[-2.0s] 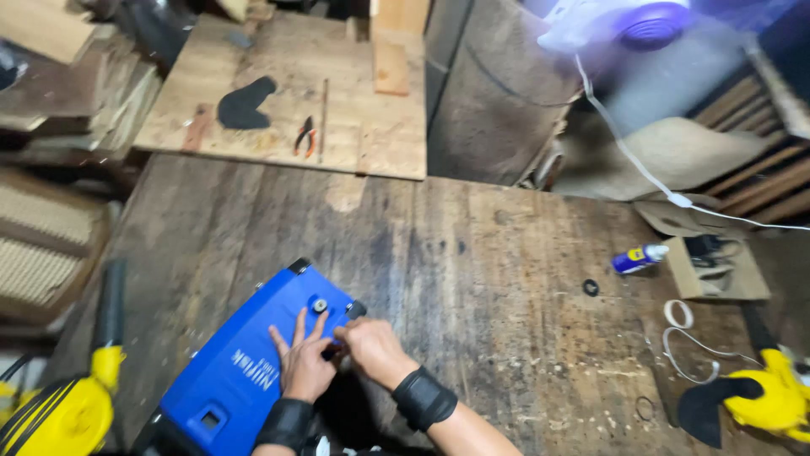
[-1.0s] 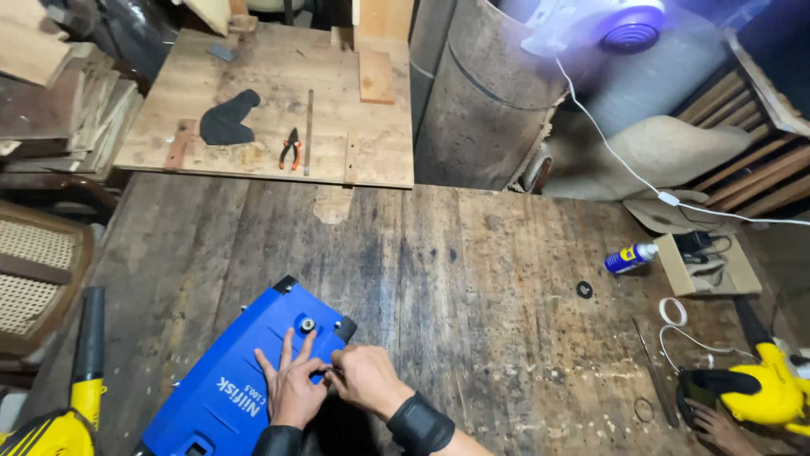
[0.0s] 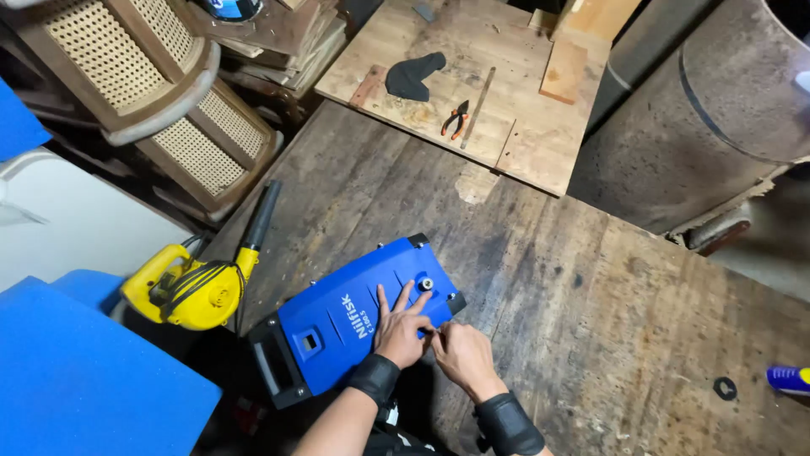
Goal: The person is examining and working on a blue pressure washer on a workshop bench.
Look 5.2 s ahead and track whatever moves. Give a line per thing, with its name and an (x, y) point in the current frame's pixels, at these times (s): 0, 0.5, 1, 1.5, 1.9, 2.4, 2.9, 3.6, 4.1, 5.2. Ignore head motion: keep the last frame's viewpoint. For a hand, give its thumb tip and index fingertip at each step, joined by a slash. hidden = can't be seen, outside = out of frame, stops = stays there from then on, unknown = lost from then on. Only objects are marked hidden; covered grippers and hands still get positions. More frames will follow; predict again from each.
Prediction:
blue Nilfisk pressure washer: (354, 317) (357, 308) (363, 317) (386, 276) (383, 266) (381, 265) (380, 268) (384, 264) (374, 267) (381, 254)
small hex key: hidden hidden hidden (464, 307) (470, 318) (466, 321) (463, 326) hidden hidden hidden
left hand: (428, 337)/(427, 334) (366, 317)/(353, 292) (318, 334)/(276, 300) (337, 256)/(321, 215) (429, 315)/(426, 305) (452, 326)/(455, 324) (455, 333)/(456, 330) (457, 328)/(462, 324) (448, 319)/(452, 297) (446, 331)/(454, 321)
right hand: (429, 331)/(440, 339) (462, 300)/(472, 312) (458, 285)/(466, 292) (481, 307)/(483, 316) (477, 318)/(484, 328) (468, 319)/(471, 320) (471, 323)/(476, 332) (471, 307)/(472, 308) (452, 320)/(462, 333) (461, 323)/(465, 312)

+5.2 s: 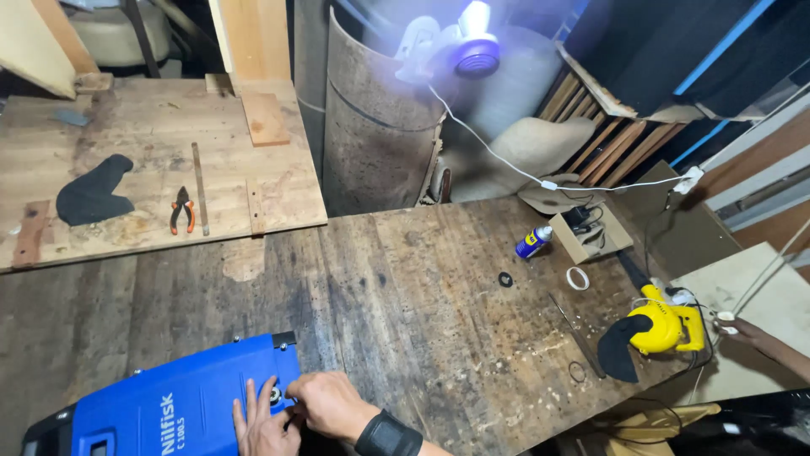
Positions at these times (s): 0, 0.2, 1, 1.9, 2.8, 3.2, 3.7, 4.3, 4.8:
blue Nilfisk pressure washer: (171, 412) (171, 407) (176, 423) (177, 432) (176, 431) (165, 438) (175, 424) stops
right hand: (294, 411)/(291, 398) (296, 405)/(297, 397) (293, 434)/(296, 426) (305, 411)/(298, 415) (304, 402)/(321, 399) (298, 422)/(304, 401) (290, 412)/(307, 407) (290, 413)/(309, 408) (292, 400)/(309, 405)

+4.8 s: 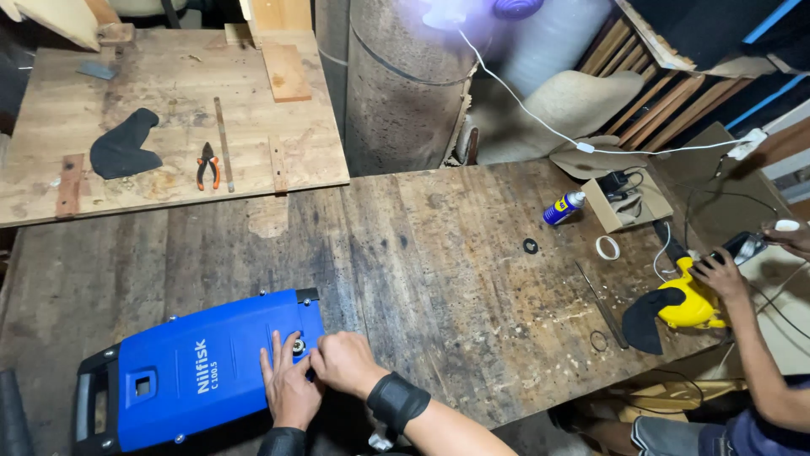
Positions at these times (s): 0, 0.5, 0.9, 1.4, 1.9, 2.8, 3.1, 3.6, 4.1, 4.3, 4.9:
blue Nilfisk pressure washer: (201, 369) (199, 370) (198, 369) (198, 369) (201, 371) (199, 370) (202, 365) (203, 363) (204, 351) stops
right hand: (309, 354)/(325, 359) (314, 364)/(318, 353) (311, 362)/(317, 354) (317, 356)/(328, 352) (316, 358)/(332, 358) (321, 373)/(316, 364) (307, 367)/(319, 362) (308, 373)/(320, 367) (309, 353)/(321, 358) (312, 369)/(314, 355) (315, 370)/(309, 357)

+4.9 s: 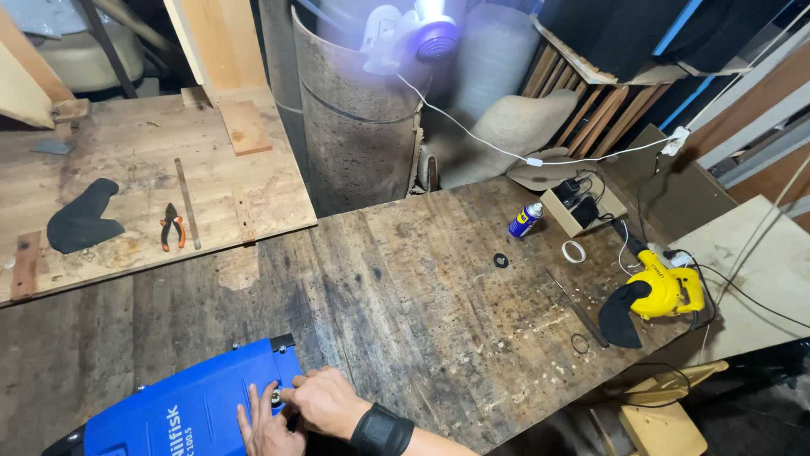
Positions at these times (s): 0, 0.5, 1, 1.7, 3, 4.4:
blue Nilfisk pressure washer: (178, 415) (177, 420) (166, 449) (182, 445) stops
right hand: (295, 414)/(288, 401) (300, 415)/(297, 402) (299, 431)/(294, 417) (289, 414)/(303, 402) (296, 411)/(312, 404) (308, 413)/(304, 413)

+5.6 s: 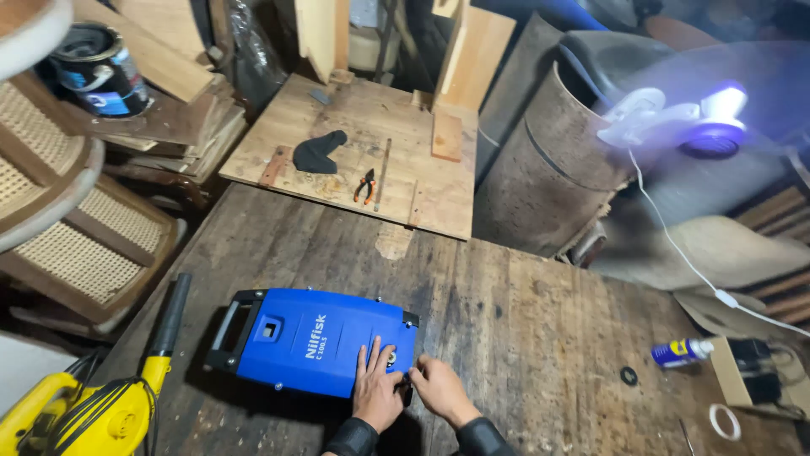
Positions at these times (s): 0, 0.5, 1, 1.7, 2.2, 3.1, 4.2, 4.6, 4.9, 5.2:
blue Nilfisk pressure washer: (315, 341) (317, 338) (318, 338) (316, 336) (314, 336) (322, 338) (372, 343) (441, 352) (455, 350) (453, 347)
small hex key: (408, 376) hidden hidden hidden hidden (429, 378) hidden hidden (503, 401) (496, 424)
left hand: (401, 385)/(401, 381) (402, 384)/(403, 380) (402, 374)/(399, 379) (401, 377)/(400, 379) (400, 385)/(401, 379) (418, 390)/(399, 338) (403, 436)/(395, 378) (413, 454)/(437, 405) (431, 454)/(448, 401) (471, 437)/(483, 414)
right hand: (412, 371)/(420, 374) (409, 375)/(419, 374) (400, 375)/(413, 386) (397, 379)/(412, 391) (400, 385)/(409, 379) (434, 378)/(435, 373) (486, 391)/(488, 391) (495, 397)/(490, 384) (513, 410)/(510, 399) (512, 434)/(501, 418)

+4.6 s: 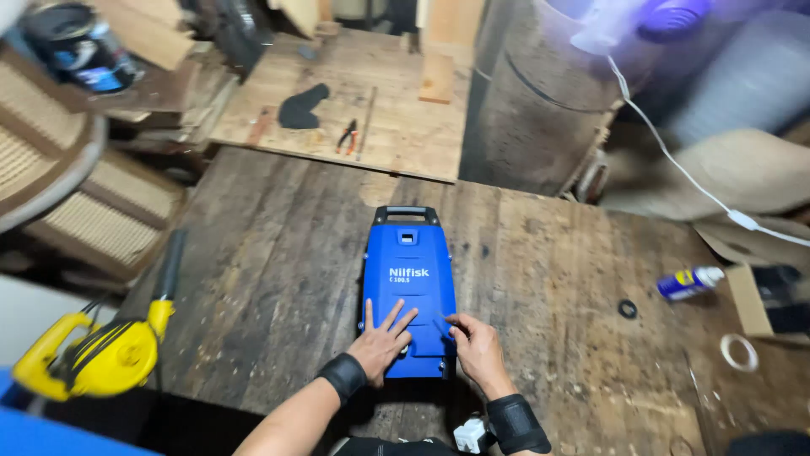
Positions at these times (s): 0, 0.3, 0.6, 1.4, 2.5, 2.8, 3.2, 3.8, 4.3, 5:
small hex key: hidden (465, 334) (455, 354) (432, 358) hidden hidden hidden hidden hidden hidden
left hand: (377, 381)/(402, 338) (393, 381)/(413, 334) (434, 367)/(446, 346) (433, 371)/(439, 362) (435, 371)/(443, 366) (434, 371)/(441, 361) (438, 379)/(444, 356) (434, 375)/(445, 361) (434, 376)/(437, 367) (434, 375)/(450, 361)
right hand: (453, 328)/(450, 317) (474, 341)/(472, 332) (469, 363)/(461, 349) (437, 367)/(436, 363) (438, 358)/(439, 357) (436, 360)/(448, 366) (438, 371)/(446, 361) (440, 353)/(447, 366) (433, 362)/(448, 365) (424, 365)/(430, 355)

